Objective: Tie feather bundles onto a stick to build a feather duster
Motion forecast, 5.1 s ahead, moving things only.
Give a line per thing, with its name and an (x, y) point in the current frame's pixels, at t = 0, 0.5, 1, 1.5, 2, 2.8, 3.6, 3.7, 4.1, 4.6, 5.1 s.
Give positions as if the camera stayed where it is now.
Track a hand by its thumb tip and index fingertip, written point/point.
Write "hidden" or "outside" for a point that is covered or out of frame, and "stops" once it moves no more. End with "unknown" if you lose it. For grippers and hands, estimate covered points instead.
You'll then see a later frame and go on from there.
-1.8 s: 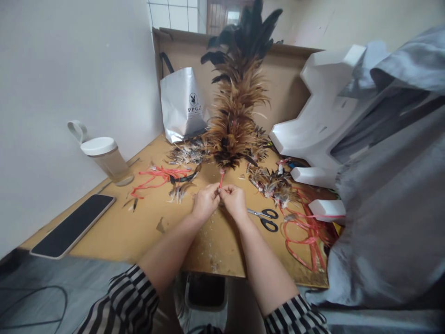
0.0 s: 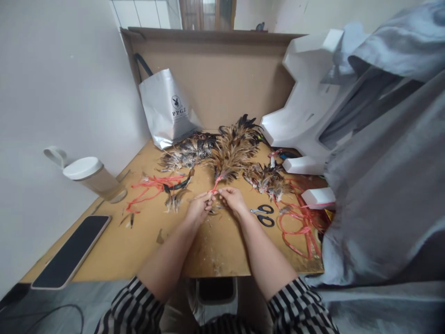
brown and black feather duster with red binding: (232, 151) (224, 158) stops
left hand: (213, 194)/(215, 194) (213, 195)/(213, 195) (212, 197)/(213, 197) (213, 196)/(215, 196) (214, 195)/(215, 196) (217, 194)/(216, 195) (216, 193)/(215, 194) (216, 193)/(215, 194) (215, 193)/(213, 193) (214, 192)/(209, 188) (214, 195)/(208, 186)

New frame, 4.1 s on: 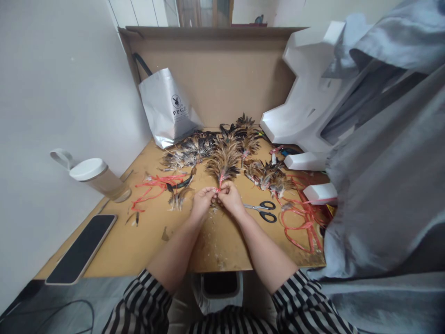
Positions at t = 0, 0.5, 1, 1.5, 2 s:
left hand: (217, 191)/(215, 191) (217, 190)/(211, 187) (216, 193)/(210, 184) stops

